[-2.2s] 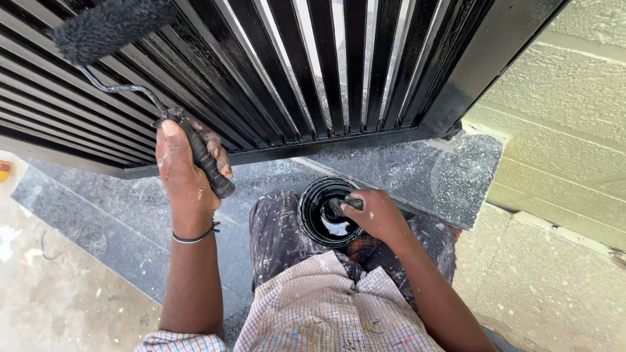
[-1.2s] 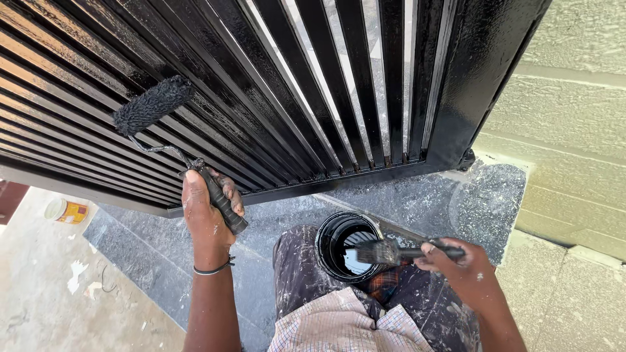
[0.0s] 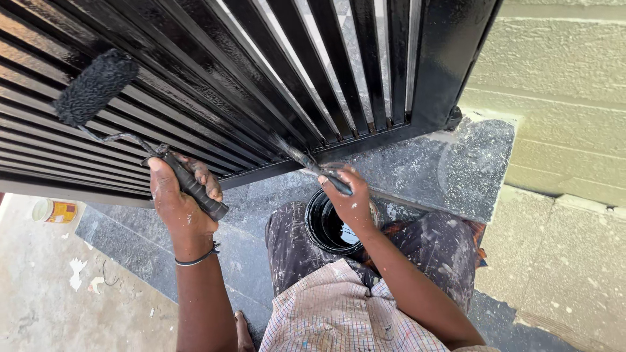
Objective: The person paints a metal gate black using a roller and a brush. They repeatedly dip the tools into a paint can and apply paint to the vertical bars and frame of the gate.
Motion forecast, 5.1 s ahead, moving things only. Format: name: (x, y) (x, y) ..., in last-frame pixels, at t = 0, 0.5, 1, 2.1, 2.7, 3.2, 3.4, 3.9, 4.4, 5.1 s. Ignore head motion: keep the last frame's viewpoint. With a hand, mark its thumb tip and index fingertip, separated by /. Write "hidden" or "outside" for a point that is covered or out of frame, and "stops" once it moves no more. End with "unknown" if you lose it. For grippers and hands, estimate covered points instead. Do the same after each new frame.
black-handled paintbrush: (311, 165) (312, 183) (363, 182) (337, 165) (339, 182) (269, 184) (263, 187) (252, 175) (283, 183) (359, 223)
right hand: (320, 179)/(324, 176) (312, 185)/(319, 182) (364, 198)/(369, 193) (348, 176)/(355, 172) (347, 197)/(350, 190) (260, 220)/(259, 213) (258, 220)/(256, 212) (258, 208)/(254, 197) (285, 209)/(284, 201) (363, 231)/(370, 227)

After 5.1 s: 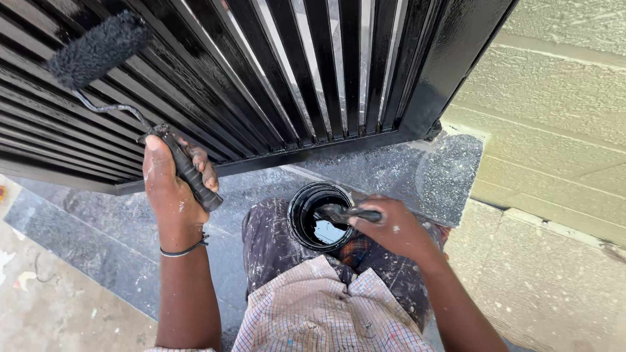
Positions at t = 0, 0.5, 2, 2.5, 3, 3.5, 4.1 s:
small black paint roller: (140, 117) (155, 127) (86, 95) (77, 116) (116, 142) (132, 153) (134, 157)
black-handled paintbrush: (347, 213) (322, 223) (349, 217) (385, 178) outside outside outside
left hand: (145, 141)/(180, 145) (164, 150)/(196, 153) (101, 115)/(141, 123) (91, 141)/(137, 141) (124, 165)/(163, 165) (134, 172)/(170, 174) (142, 179)/(175, 181)
right hand: (351, 221)/(356, 218) (318, 231)/(321, 227) (352, 215)/(361, 213) (414, 172)/(407, 171) outside outside outside

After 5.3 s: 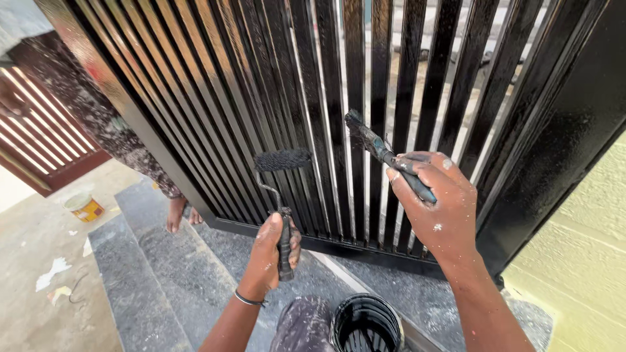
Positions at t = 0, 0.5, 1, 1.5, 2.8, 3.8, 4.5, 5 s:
small black paint roller: (278, 198) (279, 205) (298, 211) (292, 215) (298, 230) (293, 239) (304, 256) (299, 253)
black-handled paintbrush: (387, 156) (375, 107) (509, 286) outside outside outside outside outside
left hand: (274, 219)/(291, 231) (278, 223)/(294, 236) (294, 229)/(309, 244) (285, 234)/(302, 248) (293, 248)/(312, 258) (288, 261)/(305, 268) (299, 270)/(314, 282) (299, 256)/(306, 264)
right hand: (396, 178)/(402, 170) (387, 125)/(393, 116) (515, 269)/(516, 263) outside outside outside outside outside

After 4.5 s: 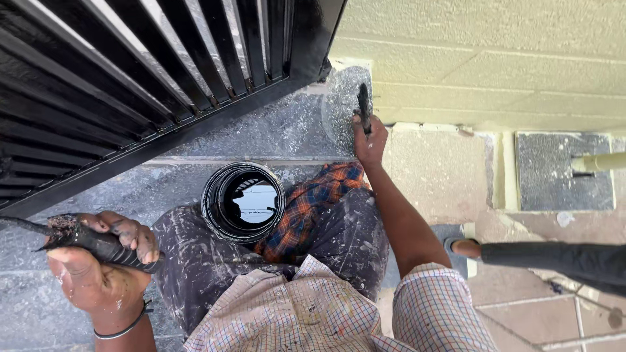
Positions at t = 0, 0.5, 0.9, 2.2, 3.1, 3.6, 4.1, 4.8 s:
small black paint roller: (44, 231) (79, 209) (103, 202) outside outside outside outside outside
black-handled paintbrush: (365, 110) (368, 128) (387, 120) (348, 134) (305, 71) (197, 138) (183, 190) (180, 187)
left hand: (51, 256)/(107, 239) (85, 212)/(105, 212) (131, 202)/(137, 220) (65, 200)/(135, 177) outside outside outside outside
right hand: (356, 120)/(361, 129) (366, 135)/(374, 126) (377, 131)/(382, 129) (349, 141)/(356, 122) (351, 72)/(334, 72) (221, 136)/(221, 134) (184, 199)/(179, 184) (165, 191)/(178, 188)

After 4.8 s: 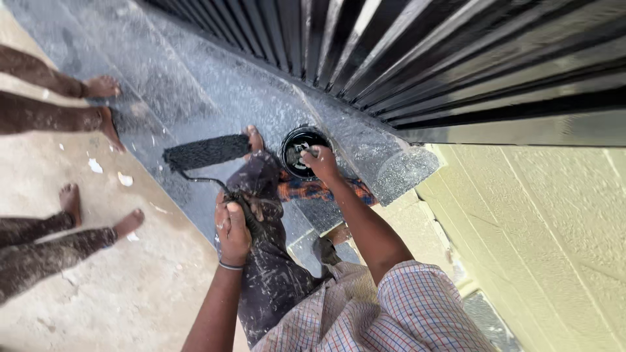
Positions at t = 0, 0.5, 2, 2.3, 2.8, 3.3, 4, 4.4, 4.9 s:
small black paint roller: (221, 185) (225, 176) (234, 158) (234, 159) (236, 156) (247, 169) (241, 153) (235, 158) (239, 160)
black-handled paintbrush: (307, 155) (337, 169) (512, 102) (465, 110) (444, 115) (537, 159) (535, 135) (613, 36) hidden
left hand: (236, 206)/(240, 191) (233, 193)/(245, 193) (246, 183)/(255, 184) (244, 181)/(255, 178) (260, 187)/(250, 171) (259, 186)/(265, 184) (252, 179)/(259, 175) (246, 179)/(256, 176) (248, 180)/(259, 181)
right hand: (301, 152)/(305, 152) (335, 172)/(340, 172) (498, 144)/(504, 129) (454, 155)/(462, 140) (437, 147)/(442, 135) (529, 181)/(532, 171) (524, 163)/(523, 153) (572, 103)/(579, 84) outside

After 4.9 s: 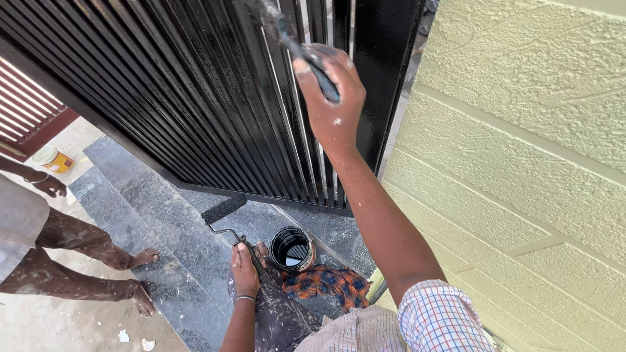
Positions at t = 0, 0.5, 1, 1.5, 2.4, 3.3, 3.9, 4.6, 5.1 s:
black-handled paintbrush: (291, 46) (282, 104) (279, 87) (286, 122) (300, 165) (293, 169) (378, 165) (363, 166) (396, 132)
right hand: (298, 70)/(302, 63) (291, 125)/(297, 121) (285, 104)/(290, 97) (286, 136)/(292, 131) (304, 178)/(307, 173) (298, 179)/(303, 175) (381, 184)/(386, 178) (363, 179)/(369, 176) (390, 158)/(398, 154)

